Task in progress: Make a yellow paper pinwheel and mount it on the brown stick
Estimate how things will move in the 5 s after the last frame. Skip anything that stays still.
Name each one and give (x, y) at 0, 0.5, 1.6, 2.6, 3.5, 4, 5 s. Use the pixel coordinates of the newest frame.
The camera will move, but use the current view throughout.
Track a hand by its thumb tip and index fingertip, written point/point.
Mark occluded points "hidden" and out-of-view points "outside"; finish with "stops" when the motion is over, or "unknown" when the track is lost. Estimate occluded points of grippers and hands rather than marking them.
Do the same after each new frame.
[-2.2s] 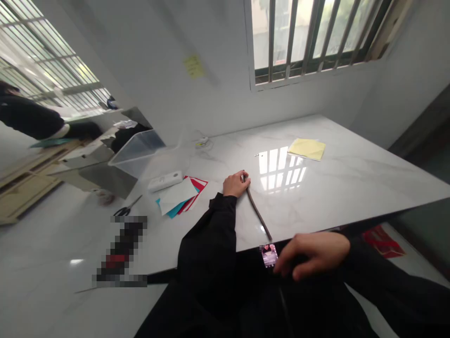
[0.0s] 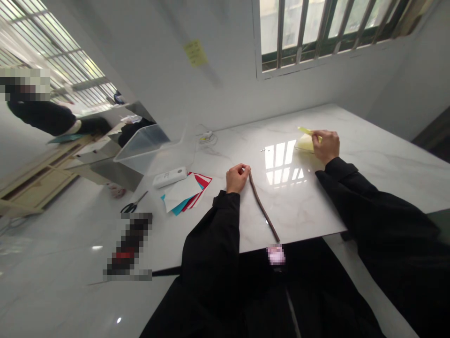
yellow square paper: (309, 134) (259, 160) (261, 156) (266, 152) (259, 160) (256, 164) (263, 170)
left hand: (250, 166)/(249, 171) (253, 165)/(251, 160) (243, 157)/(249, 155) (244, 158)/(246, 151) (251, 161)/(250, 155) (253, 165)/(249, 160) (260, 169)/(255, 160)
right hand: (314, 137)/(309, 134) (270, 151)/(269, 153) (269, 161)/(268, 160) (273, 156)/(272, 155) (266, 167)/(264, 162) (265, 164)/(263, 163) (265, 165)/(262, 167)

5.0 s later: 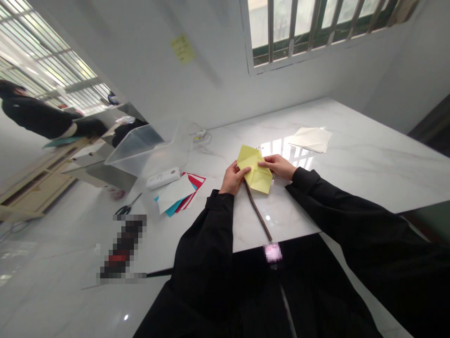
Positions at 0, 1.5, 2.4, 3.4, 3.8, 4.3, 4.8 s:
yellow square paper: (255, 169) (255, 166) (256, 167) (257, 167) (261, 158) (262, 157) (261, 152)
left hand: (252, 168)/(247, 159) (253, 168)/(252, 167) (254, 169)/(253, 167) (255, 169)/(253, 167) (248, 165)/(243, 158) (256, 172)/(252, 163) (256, 168)/(252, 170)
right hand: (256, 164)/(255, 166) (257, 165)/(256, 167) (256, 167)/(256, 167) (255, 169)/(256, 169) (260, 158)/(260, 159) stops

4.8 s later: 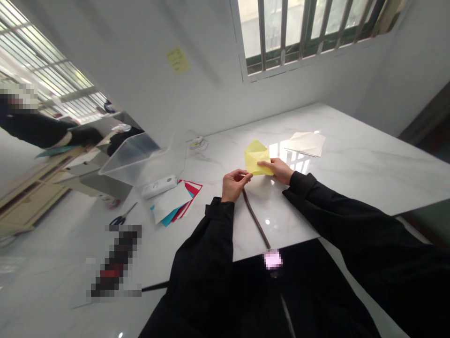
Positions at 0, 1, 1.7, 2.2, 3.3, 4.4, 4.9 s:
yellow square paper: (258, 159) (251, 168) (249, 168) (244, 167) (239, 167) stops
left hand: (253, 175)/(249, 176) (256, 178)/(234, 157) (254, 177)/(246, 165) (248, 173)/(244, 168) (243, 170)/(239, 167) stops
right hand: (258, 164)/(256, 165) (253, 175)/(252, 175) (253, 169)/(253, 174) (252, 171)/(259, 177) stops

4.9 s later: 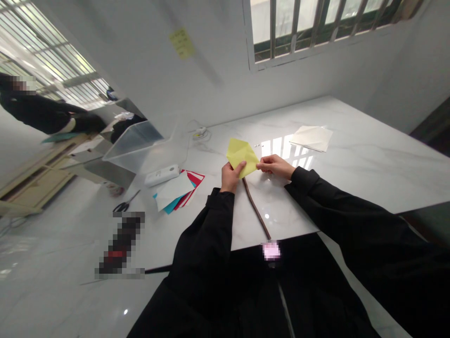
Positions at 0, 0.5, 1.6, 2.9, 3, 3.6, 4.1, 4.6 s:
yellow square paper: (243, 158) (251, 161) (255, 167) (254, 169) stops
left hand: (246, 161)/(244, 160) (257, 168)/(254, 165) (244, 160)/(243, 162) (253, 168)/(251, 164) stops
right hand: (255, 167)/(261, 171) (254, 167)/(254, 169) (255, 168)/(254, 169) (258, 159)/(257, 161) (259, 157)/(258, 161) (261, 157)/(259, 155) (260, 155)/(260, 157) (256, 159)/(257, 166)

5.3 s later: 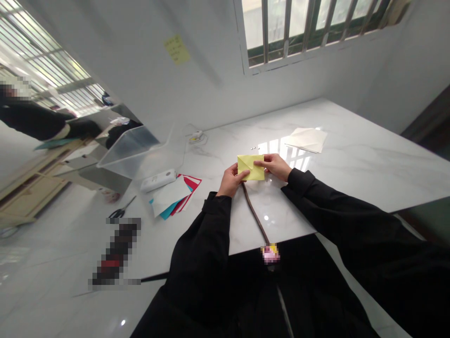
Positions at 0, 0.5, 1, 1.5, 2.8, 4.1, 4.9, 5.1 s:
left hand: (251, 171)/(248, 164) (251, 171)/(248, 165) (253, 172)/(249, 165) (252, 171)/(249, 164) (239, 161)/(239, 169) (246, 164)/(244, 169) (249, 167)/(247, 166) (252, 170)/(250, 165)

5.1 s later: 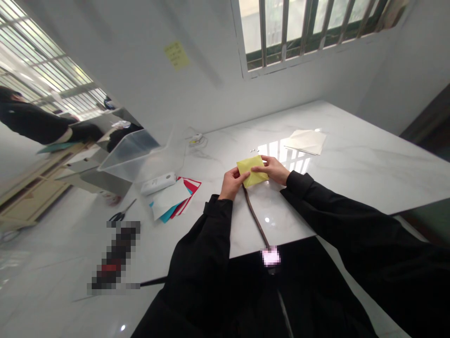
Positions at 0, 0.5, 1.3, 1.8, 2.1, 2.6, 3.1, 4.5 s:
yellow square paper: (252, 171) (249, 172) (239, 170) (240, 170) (241, 170) (241, 170) stops
left hand: (252, 173)/(249, 167) (249, 172)/(246, 167) (240, 169)/(236, 167) (241, 169)/(238, 168) (242, 168)/(238, 167) (242, 169)/(239, 167) stops
right hand: (252, 169)/(251, 161) (251, 169)/(248, 164) (259, 151)/(259, 150) (261, 156)/(264, 157) (259, 153)/(262, 154) (258, 152)/(262, 156) (257, 157)/(260, 160) (260, 158)/(262, 157)

